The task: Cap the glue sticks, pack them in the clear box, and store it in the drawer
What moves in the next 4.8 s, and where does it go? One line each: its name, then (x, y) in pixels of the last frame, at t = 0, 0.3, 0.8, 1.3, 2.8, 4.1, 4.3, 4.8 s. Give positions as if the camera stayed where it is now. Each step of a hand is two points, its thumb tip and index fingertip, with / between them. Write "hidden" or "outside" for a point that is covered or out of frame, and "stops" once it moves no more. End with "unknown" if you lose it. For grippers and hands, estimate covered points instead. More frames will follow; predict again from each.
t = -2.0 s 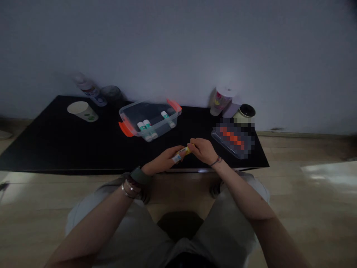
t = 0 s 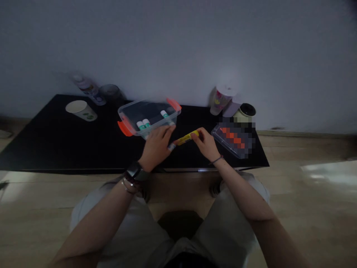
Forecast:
yellow glue stick: (187, 138) (196, 136) (208, 126) (210, 124) (208, 143) stops
clear box with orange latches: (150, 119) (150, 119) (163, 123) (189, 132) (199, 139) stops
clear lid with orange handle: (233, 139) (233, 139) (233, 139) (233, 139) (233, 139) (243, 129) (238, 125) (206, 133)
green glue stick with white cap: (166, 116) (166, 116) (179, 124) (205, 137) (195, 143) stops
left hand: (177, 141)/(176, 128) (151, 133)/(149, 126) (151, 141)/(155, 138) (168, 151)/(177, 149) (180, 156)/(188, 157) (176, 153)/(186, 150) (182, 155)/(188, 147) (169, 137)/(175, 130)
right hand: (191, 134)/(194, 137) (197, 133)/(199, 133) (212, 124)/(212, 122) (205, 125)/(208, 118) (211, 124)/(208, 124) (243, 130)/(247, 126) (239, 126)/(240, 122) (210, 137)/(205, 130)

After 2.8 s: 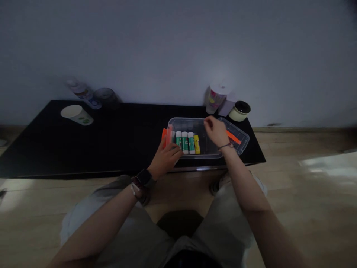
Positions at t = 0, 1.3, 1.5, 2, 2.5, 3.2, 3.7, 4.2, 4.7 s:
clear lid with orange handle: (233, 137) (238, 126) (233, 122) (201, 131) (192, 133) stops
left hand: (176, 155)/(184, 156) (172, 153)/(182, 150) (178, 154)/(184, 146) (165, 138)/(170, 130) (169, 139)/(167, 127) (168, 136)/(166, 123) (168, 127)/(165, 118) stops
right hand: (206, 123)/(204, 123) (238, 127)/(242, 124) (233, 124)/(234, 119) (205, 136)/(200, 129) (194, 136)/(188, 130) (201, 130)/(205, 118) (202, 130)/(204, 118) (206, 127)/(209, 118) (212, 126)/(214, 119)

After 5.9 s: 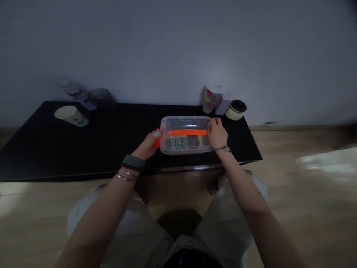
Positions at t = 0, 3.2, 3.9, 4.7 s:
yellow glue stick: (200, 141) (200, 141) (200, 141) (209, 165)
clear box with orange latches: (187, 137) (185, 133) (184, 132) (203, 162)
clear lid with orange handle: (187, 132) (185, 124) (184, 125) (202, 156)
white drawer: (196, 168) (206, 180) (203, 184) (207, 193)
left hand: (163, 129)/(169, 131) (173, 186)/(178, 176) (175, 197)/(178, 194) (175, 210)/(179, 208)

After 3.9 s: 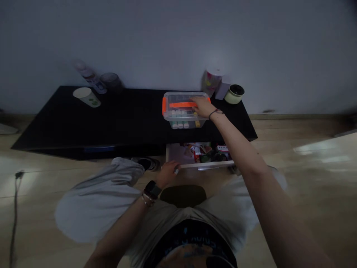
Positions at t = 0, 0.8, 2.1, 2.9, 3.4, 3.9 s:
yellow glue stick: (197, 123) (208, 140) hidden hidden hidden hidden
clear box with orange latches: (186, 112) (203, 134) (191, 161) (185, 148) hidden hidden
clear lid with orange handle: (186, 105) (202, 128) (190, 161) (185, 145) hidden hidden
white drawer: (203, 157) (207, 163) (207, 163) (206, 153) (207, 149) (206, 146)
left hand: (178, 168)/(181, 166) (179, 178)/(182, 176) (176, 182)/(182, 178) (176, 157)/(179, 142) (169, 148)/(174, 138) (167, 144)/(173, 139)
right hand: (193, 108)/(188, 101) (205, 134)/(205, 126) (191, 165)/(189, 159) (194, 157)/(189, 139) (193, 147)/(188, 139) (194, 143)/(187, 140)

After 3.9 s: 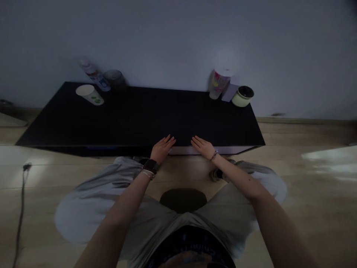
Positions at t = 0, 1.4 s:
left hand: (169, 147)/(176, 141) (157, 108)/(156, 99)
right hand: (197, 146)/(190, 143) (208, 116)/(212, 102)

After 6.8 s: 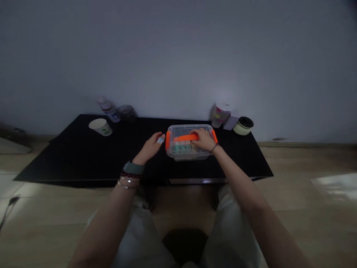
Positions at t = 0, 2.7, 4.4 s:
clear box with orange latches: (191, 144) (185, 141) (178, 138)
clear lid with orange handle: (190, 138) (227, 131) (224, 145)
green glue stick with white cap: hidden (192, 145) (183, 139)
left hand: (165, 136)/(164, 133) (161, 140)/(161, 142) (183, 154)/(181, 154)
right hand: (193, 141)/(189, 135) (228, 130)/(233, 134) (175, 134)/(181, 132)

